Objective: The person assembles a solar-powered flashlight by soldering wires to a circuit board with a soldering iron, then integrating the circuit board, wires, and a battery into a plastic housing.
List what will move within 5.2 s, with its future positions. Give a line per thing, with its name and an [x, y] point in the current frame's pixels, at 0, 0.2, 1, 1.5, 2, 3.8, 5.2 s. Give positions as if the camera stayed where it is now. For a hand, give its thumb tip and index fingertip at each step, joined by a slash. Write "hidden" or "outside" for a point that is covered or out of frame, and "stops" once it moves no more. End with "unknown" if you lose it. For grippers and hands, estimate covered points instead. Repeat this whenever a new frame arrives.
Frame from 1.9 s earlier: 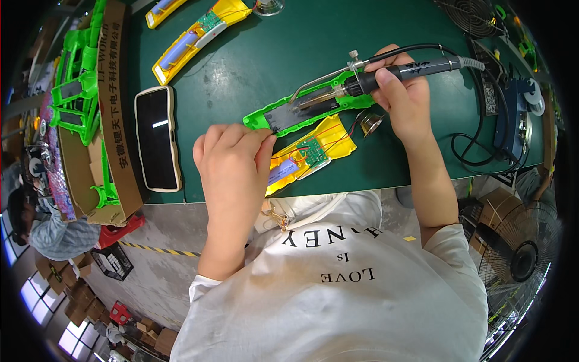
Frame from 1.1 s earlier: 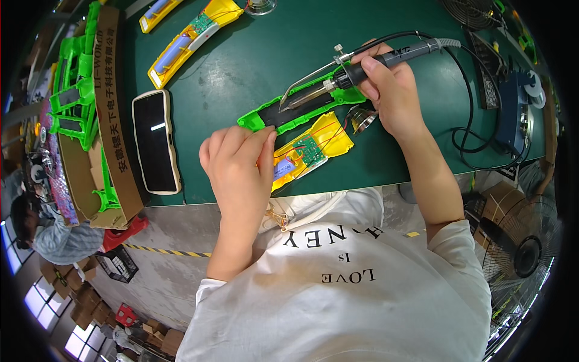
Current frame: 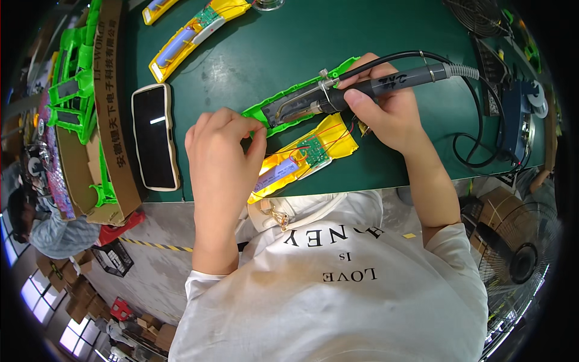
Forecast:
soldering iron with solder feeder: [357, 91] [354, 93] [352, 91] [353, 90] [352, 92] [352, 95] [390, 55]
right hand: [345, 97]/[343, 87] [342, 99]/[340, 89] [340, 98]/[339, 86] [344, 95]/[341, 81] [341, 96]/[338, 85] [339, 100]/[339, 90] [400, 46]/[381, 44]

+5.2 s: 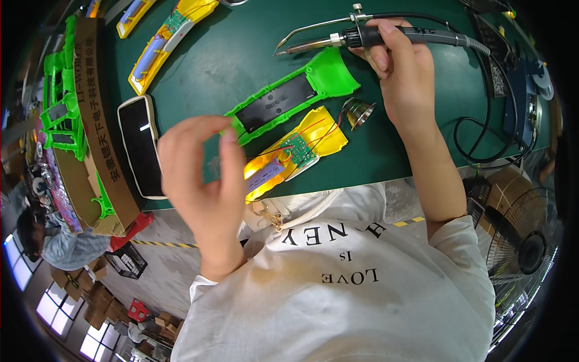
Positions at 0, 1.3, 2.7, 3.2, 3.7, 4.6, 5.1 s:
soldering iron with solder feeder: [375, 36] [411, 102] [382, 110] [412, 104] [447, 86] [449, 77] [446, 92]
green housing half with solar panel: [288, 98] [281, 93] [284, 92] [282, 92] [286, 92] [290, 131] [284, 117]
yellow housing half with battery, circuit board and reflector: [291, 155] [291, 155] [291, 155] [291, 155] [291, 155] [311, 150] [289, 137]
left hand: [227, 135]/[224, 126] [280, 121]/[280, 117] [279, 115]/[275, 115] [278, 113]/[275, 114] [278, 114]/[276, 115] [270, 156]/[265, 116] [279, 152]/[256, 96]
right hand: [385, 26]/[364, 25] [395, 102]/[396, 78] [355, 114]/[362, 93] [391, 99]/[400, 83] [467, 86]/[447, 77] [466, 78]/[449, 70] [459, 90]/[449, 87]

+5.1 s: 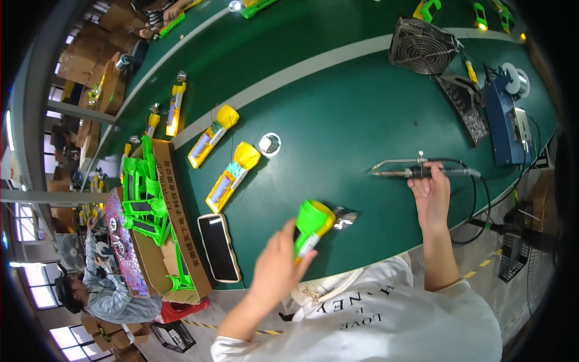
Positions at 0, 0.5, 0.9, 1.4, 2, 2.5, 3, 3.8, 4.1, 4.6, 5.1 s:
soldering iron with solder feeder: [425, 172] [422, 183] [429, 181] [424, 176] [424, 163] [426, 158] stops
green housing half with solar panel: [306, 231] [262, 40] [257, 51] [257, 51] [257, 51] [257, 51] [257, 51] [257, 51] hidden hidden hidden
yellow housing half with battery, circuit board and reflector: [312, 241] [271, 45] [268, 56] [268, 56] [268, 56] [268, 56] [268, 56] [268, 56] hidden hidden hidden
yellow housing half with battery, circuit board and reflector: [175, 108] [175, 108] [175, 108] [179, 97] [318, 226] [315, 226] [315, 226] [334, 237] [338, 245] [342, 240] [303, 257]
green housing half with solar panel: hidden hidden hidden hidden hidden [133, 200] [184, 191] [297, 228] [289, 223] stops
left hand: [310, 250]/[290, 217] [270, 60]/[255, 40] [188, 90]/[167, 93] [181, 117]/[167, 104] [311, 252]/[293, 228] [144, 218]/[138, 201] [189, 218]/[181, 206] [326, 256]/[320, 232] [342, 261]/[330, 234] [344, 252]/[346, 245] [282, 260]/[285, 252]
right hand: [436, 164]/[427, 166] [433, 174]/[425, 175] [439, 173]/[431, 174] [434, 167]/[425, 168] [436, 155]/[424, 158] [437, 153]/[426, 152] [438, 153]/[427, 153] [438, 155]/[424, 155] stops

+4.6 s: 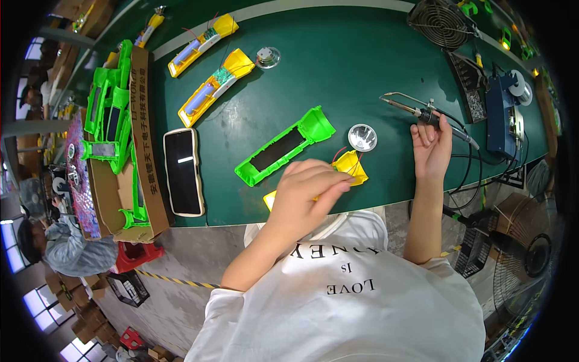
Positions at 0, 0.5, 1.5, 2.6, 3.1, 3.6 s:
soldering iron with solder feeder: [432, 119] [434, 116] [317, 121] [314, 127] stops
yellow housing half with battery, circuit board and reflector: [338, 174] [287, 190] [276, 195] stops
left hand: [342, 186]/[345, 178] [264, 189]/[269, 180] [254, 179]/[251, 181] [254, 177]/[251, 180] unknown
right hand: [445, 117]/[431, 112] [448, 116]/[433, 109] [307, 126]/[307, 120] [304, 132]/[304, 125] stops

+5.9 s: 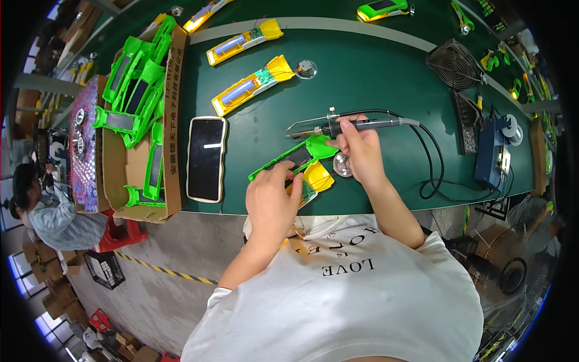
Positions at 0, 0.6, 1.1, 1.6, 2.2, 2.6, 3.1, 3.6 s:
soldering iron with solder feeder: [348, 127] [345, 123] [365, 157] [353, 160] stops
right hand: [341, 122]/[338, 121] [337, 118]/[335, 118] [345, 157]/[349, 151] [332, 164]/[337, 158] stops

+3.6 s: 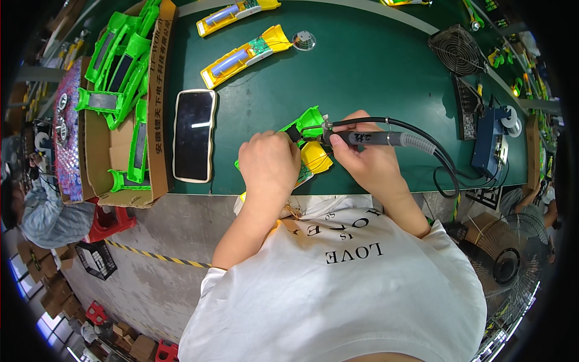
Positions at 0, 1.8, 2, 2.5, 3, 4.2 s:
soldering iron with solder feeder: [355, 138] [354, 140] [354, 140] [354, 139] [362, 136] [413, 129]
right hand: [332, 141]/[338, 135] [331, 142]/[340, 138] [331, 142]/[340, 139] [332, 142]/[337, 134] [337, 138]/[344, 133] [399, 126]/[404, 117]

